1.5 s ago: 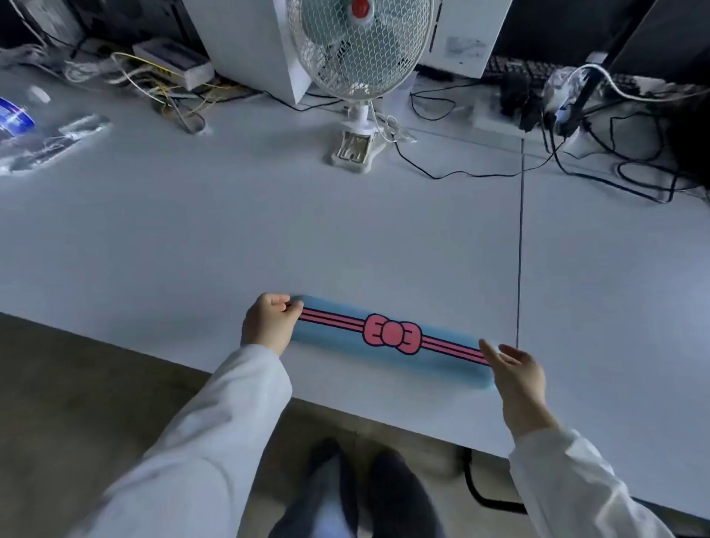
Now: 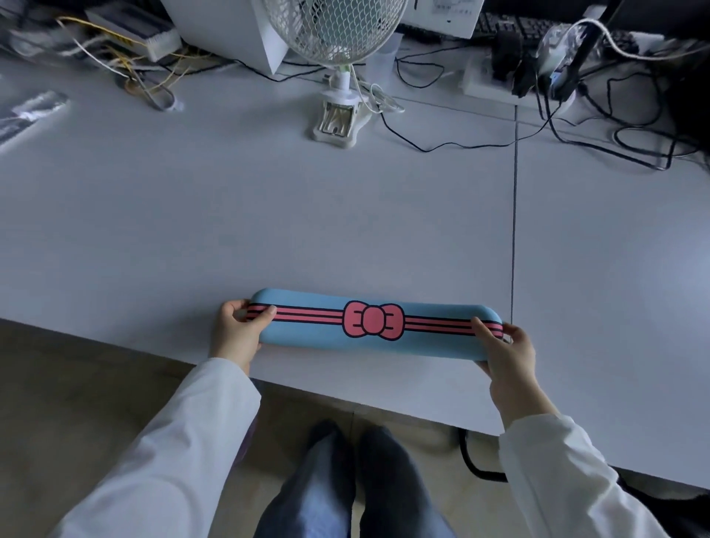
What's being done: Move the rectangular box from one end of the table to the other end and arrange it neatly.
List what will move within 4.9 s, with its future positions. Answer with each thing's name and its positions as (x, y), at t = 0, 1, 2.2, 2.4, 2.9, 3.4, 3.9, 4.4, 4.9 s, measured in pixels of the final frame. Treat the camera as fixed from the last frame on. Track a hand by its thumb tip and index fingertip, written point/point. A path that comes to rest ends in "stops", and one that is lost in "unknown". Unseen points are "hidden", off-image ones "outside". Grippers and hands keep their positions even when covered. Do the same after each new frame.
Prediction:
light blue rectangular box with pink bow: (373, 323) (81, 476) outside outside outside outside outside outside outside
left hand: (273, 303)/(255, 299) outside outside outside outside outside outside outside outside
right hand: (473, 318)/(490, 319) (197, 358)/(233, 329) outside outside outside outside outside outside outside

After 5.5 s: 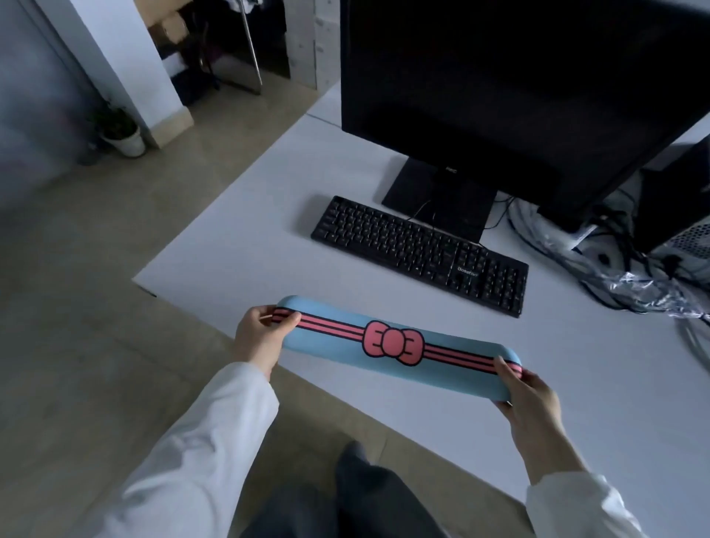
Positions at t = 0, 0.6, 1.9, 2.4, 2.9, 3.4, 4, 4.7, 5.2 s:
light blue rectangular box with pink bow: (393, 344) (383, 337) (383, 347) (383, 347) (388, 339) (402, 314) stops
left hand: (300, 311)/(284, 308) (326, 276)/(312, 268) (336, 272)/(321, 266) (336, 280)/(324, 279) (333, 283)/(323, 278) (332, 276)/(320, 276) (331, 275)/(315, 274) (399, 286)/(387, 264) (399, 291)/(393, 277)
right hand: (496, 354)/(500, 358) (468, 393)/(471, 406) (479, 422)/(493, 446) (451, 399)/(460, 433) (464, 396)/(473, 413) (484, 342)/(493, 350) (480, 344)/(488, 359) (426, 301)/(456, 291) (418, 302)/(440, 286)

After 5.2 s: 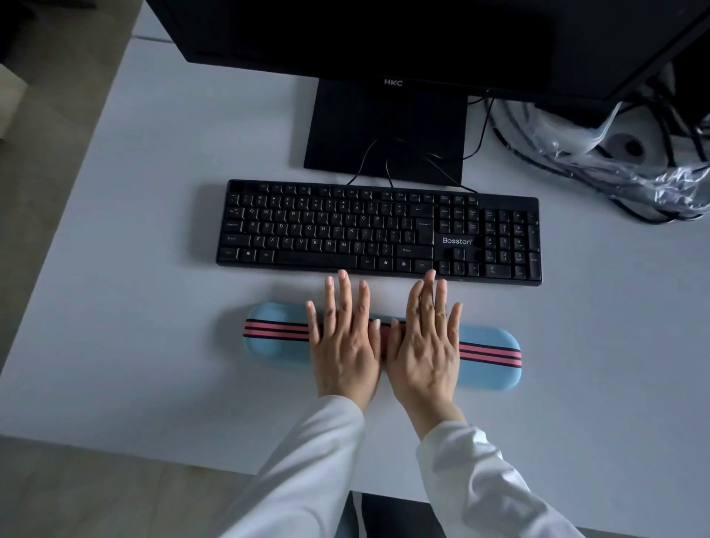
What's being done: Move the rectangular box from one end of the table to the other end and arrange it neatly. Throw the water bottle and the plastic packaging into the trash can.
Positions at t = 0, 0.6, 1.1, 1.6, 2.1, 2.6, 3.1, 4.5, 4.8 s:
left hand: (370, 312)/(357, 283) (346, 315)/(332, 281) (311, 323)/(313, 291) (290, 329)/(285, 294) (261, 337)/(246, 299) (349, 370)/(360, 338) (703, 514)/(695, 479) outside outside
right hand: (401, 315)/(426, 279) (442, 330)/(456, 290) (458, 337)/(464, 298) (500, 348)/(507, 312) (516, 375)/(533, 345) (581, 484)/(599, 445) outside outside outside

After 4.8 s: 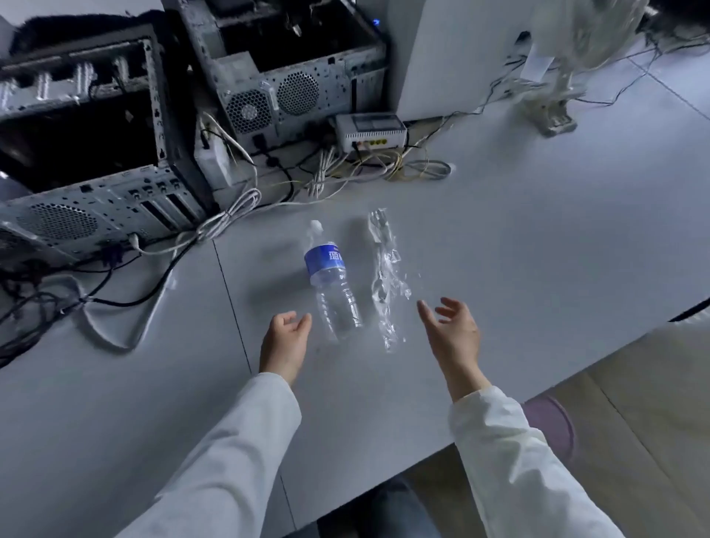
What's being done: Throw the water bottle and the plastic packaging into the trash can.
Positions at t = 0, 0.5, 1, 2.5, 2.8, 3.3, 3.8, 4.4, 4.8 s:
clear water bottle with blue label: (331, 283) (331, 283) (332, 278) (321, 307) (368, 340) (535, 431) (680, 514) (612, 478) (542, 438)
clear plastic packaging: (387, 277) (387, 277) (383, 274) (392, 314) (444, 364) (594, 499) outside (650, 536) (564, 473)
left hand: (308, 314)/(296, 313) (331, 280)/(297, 291) (333, 280)/(312, 286) (321, 310)/(322, 318) (362, 344)/(361, 348) (528, 434)/(522, 429) (683, 516)/(663, 506) (620, 475)/(602, 471) (544, 435)/(537, 439)
right hand: (420, 300)/(441, 299) (392, 257)/(407, 265) (404, 270)/(399, 272) (389, 315)/(396, 315) (439, 366)/(445, 366) (600, 493)/(604, 493) outside (660, 525)/(658, 526) (571, 466)/(566, 469)

